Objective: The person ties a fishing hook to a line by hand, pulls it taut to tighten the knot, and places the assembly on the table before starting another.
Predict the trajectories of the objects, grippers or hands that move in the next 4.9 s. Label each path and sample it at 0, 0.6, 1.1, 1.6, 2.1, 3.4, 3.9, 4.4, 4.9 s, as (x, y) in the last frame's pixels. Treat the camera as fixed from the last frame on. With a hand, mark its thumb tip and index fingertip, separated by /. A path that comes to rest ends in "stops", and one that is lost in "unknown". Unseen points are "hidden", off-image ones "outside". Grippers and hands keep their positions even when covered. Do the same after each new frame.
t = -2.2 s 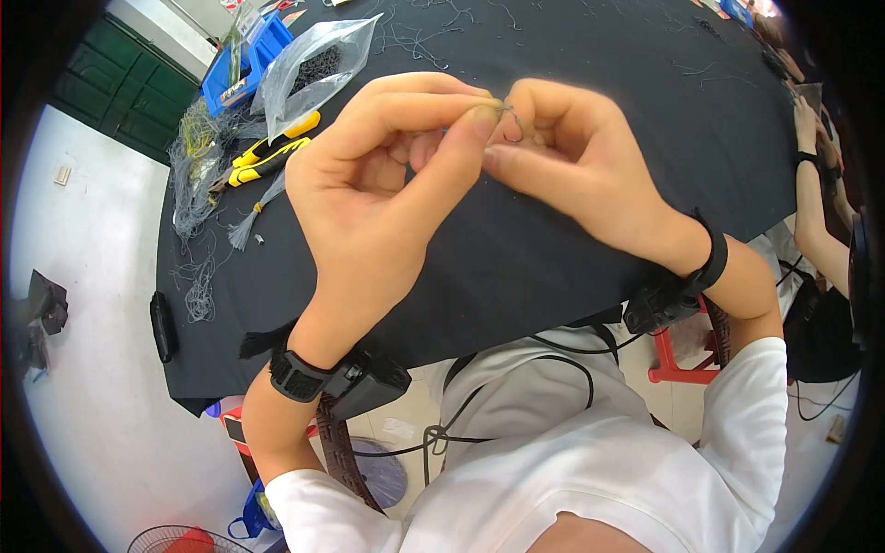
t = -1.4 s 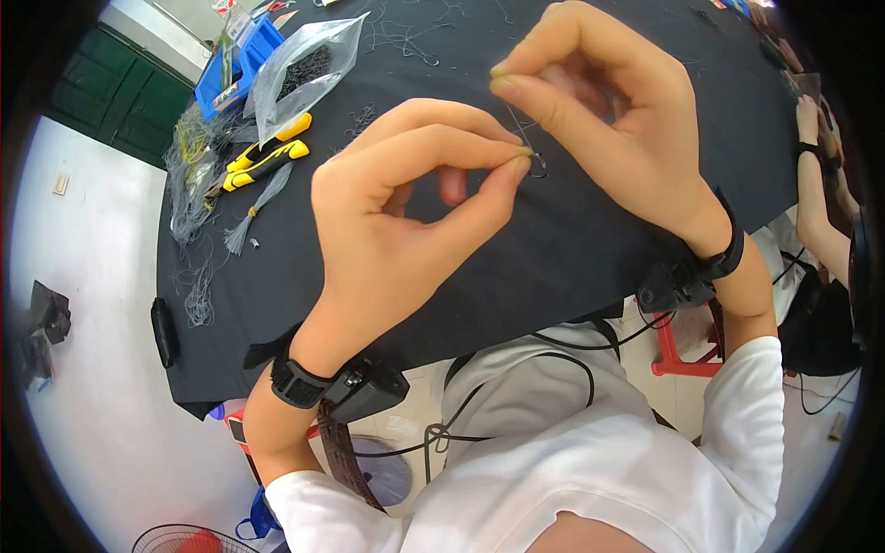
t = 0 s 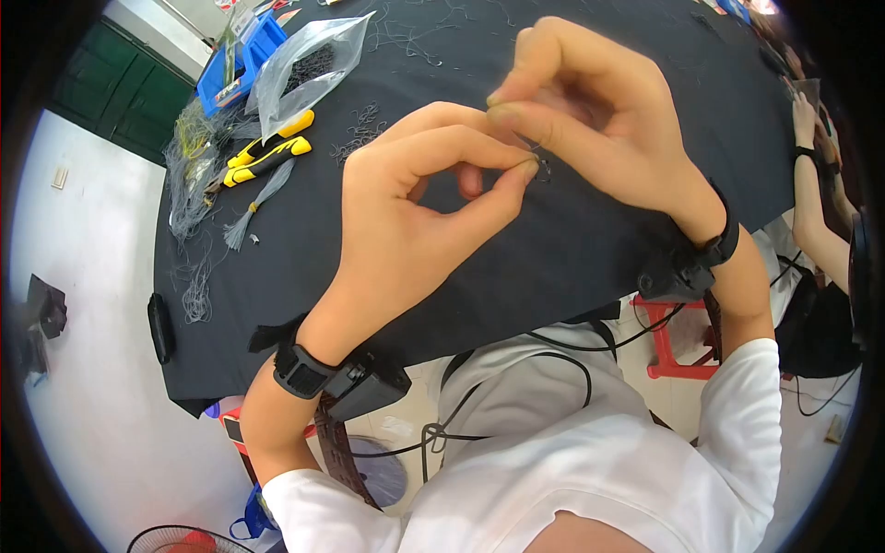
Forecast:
small metal fishing hook: (545, 169) (517, 131) (449, 92) (458, 93) (456, 92) (530, 149) (511, 124) (458, 88) (515, 140)
thin gray fishing line: (520, 137) (497, 112) (448, 128) (452, 123) (450, 127) (516, 107) (512, 180) (452, 133) (533, 173)
left hand: (507, 178)/(517, 160) (472, 139)/(483, 122) (431, 102)/(431, 86) (427, 101)/(426, 83) (434, 103)/(431, 89) (492, 160)/(500, 147) (475, 139)/(478, 120) (434, 106)/(429, 93) (476, 148)/(480, 131)
right hand: (509, 113)/(511, 105) (492, 106)/(494, 111) (462, 165)/(476, 164) (466, 155)/(470, 158) (480, 176)/(485, 160) (509, 60)/(504, 68) (488, 122)/(489, 135) (472, 178)/(480, 179) (500, 96)/(495, 87)

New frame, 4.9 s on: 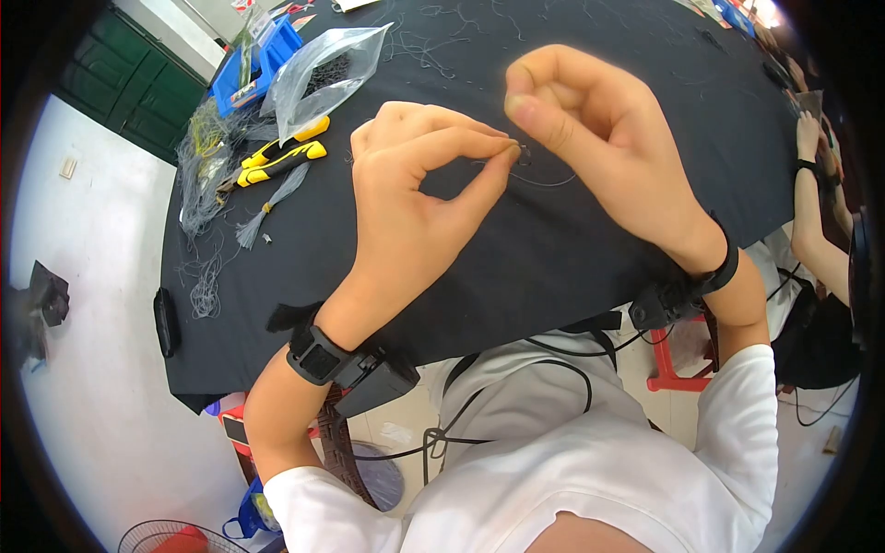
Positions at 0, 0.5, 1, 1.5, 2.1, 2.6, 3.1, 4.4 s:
small metal fishing hook: (526, 153) (548, 162) (486, 111) (463, 99) (476, 109) (478, 134) (476, 138) (472, 156)
thin gray fishing line: (542, 184) (528, 128) (484, 182) (452, 162) (472, 125) (473, 128) (455, 120) (371, 122)
left hand: (489, 160)/(494, 143) (504, 167)/(512, 156) (452, 110)/(461, 101) (428, 97)/(448, 97) (461, 112)/(459, 106) (464, 128)/(440, 120) (431, 116)/(413, 107) (219, 105)/(210, 115)
right hand: (514, 113)/(510, 104) (521, 95)/(511, 106) (471, 161)/(477, 170) (467, 182)/(467, 185) (485, 132)/(477, 129) (483, 148)/(481, 154) (480, 157)/(490, 163) (484, 171)/(494, 178)

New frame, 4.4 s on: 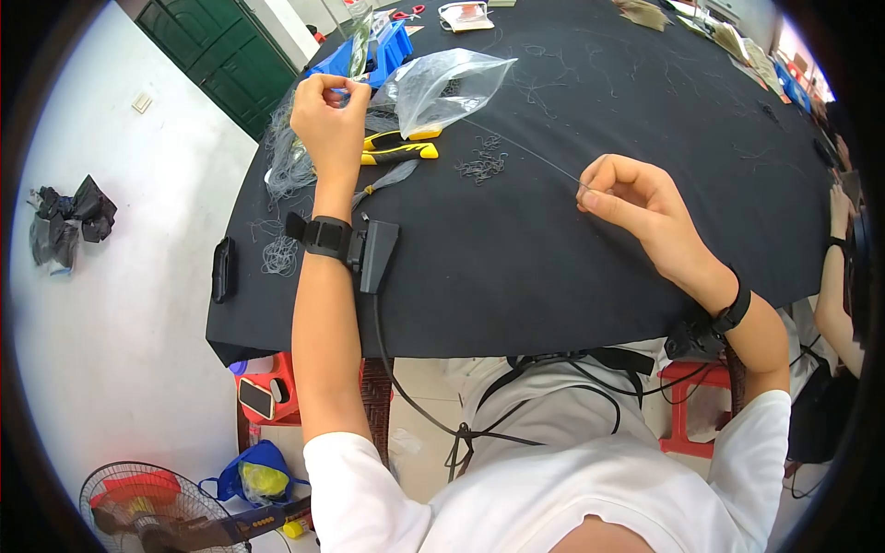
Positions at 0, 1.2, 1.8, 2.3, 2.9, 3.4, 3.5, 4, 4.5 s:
small metal fishing hook: (582, 187) (601, 148) hidden hidden (594, 164) (575, 156) (572, 151) hidden hidden
thin gray fishing line: (505, 140) (589, 183) (610, 185) (603, 168) (596, 162) (595, 167) (604, 156) (647, 26) outside
left hand: (355, 83)/(345, 90) (579, 149)/(590, 128) (591, 167)/(601, 144) (583, 172)/(600, 152) (583, 173)/(585, 166) (565, 152)/(566, 145) (562, 153)/(563, 147) (591, 188)/(595, 189) (587, 203)/(592, 200)
right hand: (590, 200)/(594, 207) (631, 171)/(597, 158) (628, 163)/(609, 163) (614, 168)/(598, 166) (606, 165)/(598, 164) (634, 181)/(633, 180) (652, 166)/(650, 165) (662, 8)/(665, 11) outside

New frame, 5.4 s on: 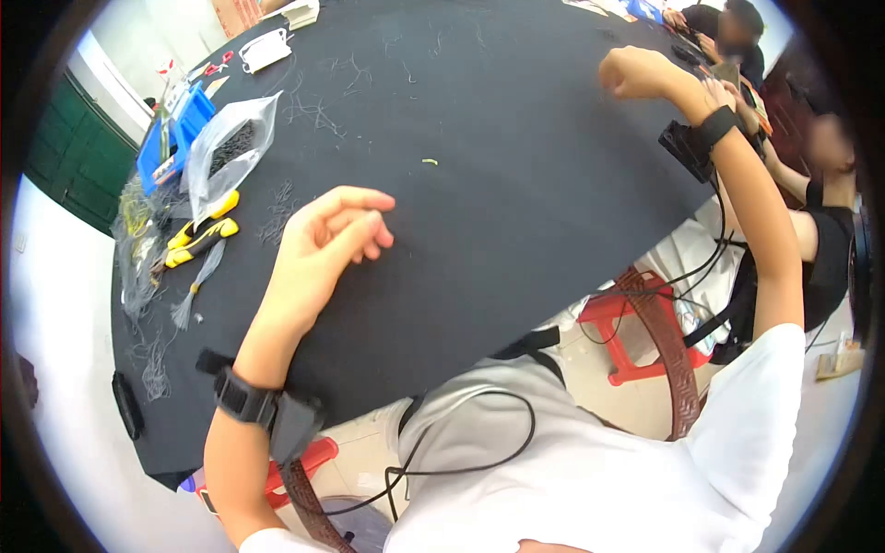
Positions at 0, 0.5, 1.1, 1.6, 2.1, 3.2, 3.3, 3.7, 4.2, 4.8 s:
thin gray fishing line: hidden hidden hidden (366, 288) (362, 274) (305, 251) (288, 283) (311, 291) (312, 293) (325, 233)
small metal fishing hook: hidden hidden hidden hidden hidden hidden hidden hidden (285, 207) (312, 179)
left hand: (378, 218)/(392, 211) (380, 221)/(396, 222) (384, 231)/(400, 224) (283, 164)/(331, 164) (339, 196)/(356, 206) (150, 184)/(146, 200) (185, 178)/(181, 193) (294, 210)/(285, 192) (284, 213)/(279, 206) (301, 179)/(313, 180)
right hand: (625, 94)/(612, 90) (616, 100)/(614, 96) (533, 126)/(532, 121) (335, 166)/(333, 168) (361, 187)/(354, 193) (369, 216)/(368, 228) (370, 236)/(370, 248) (372, 239)/(366, 252) (367, 238)/(365, 252) (360, 200)/(350, 202)

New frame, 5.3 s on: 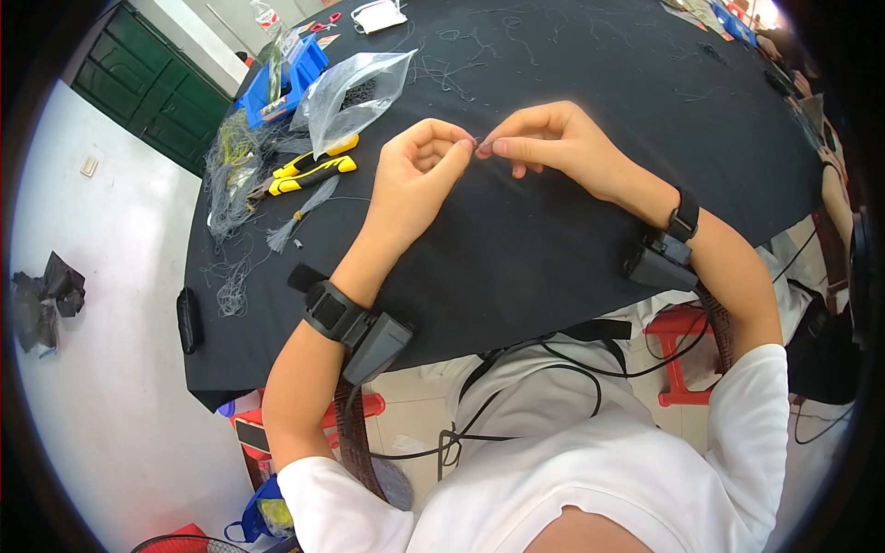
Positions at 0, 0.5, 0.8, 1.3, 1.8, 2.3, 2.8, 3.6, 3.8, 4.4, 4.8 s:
thin gray fishing line: (465, 169) (465, 157) (477, 140) (481, 142) (365, 180) stops
small metal fishing hook: (473, 144) (464, 132) (484, 136) (485, 137) (490, 149) stops
left hand: (471, 143)/(475, 137) (457, 142)/(459, 131) (477, 143)/(479, 133) (475, 148)/(476, 140) (482, 154)/(483, 150) (484, 154)/(483, 150) (487, 160)/(487, 156) (489, 160)/(489, 153) (486, 156)/(486, 150) (481, 156)/(481, 154) (481, 157)/(481, 157)
right hand: (500, 152)/(486, 156) (503, 140)/(487, 144) (504, 135)/(487, 137) (503, 139)/(487, 143) (504, 146)/(488, 144) (504, 148)/(492, 147) (504, 154)/(498, 153) (506, 148)/(506, 150) (506, 147)/(501, 147) (505, 148)/(499, 149) (502, 153)/(499, 154)

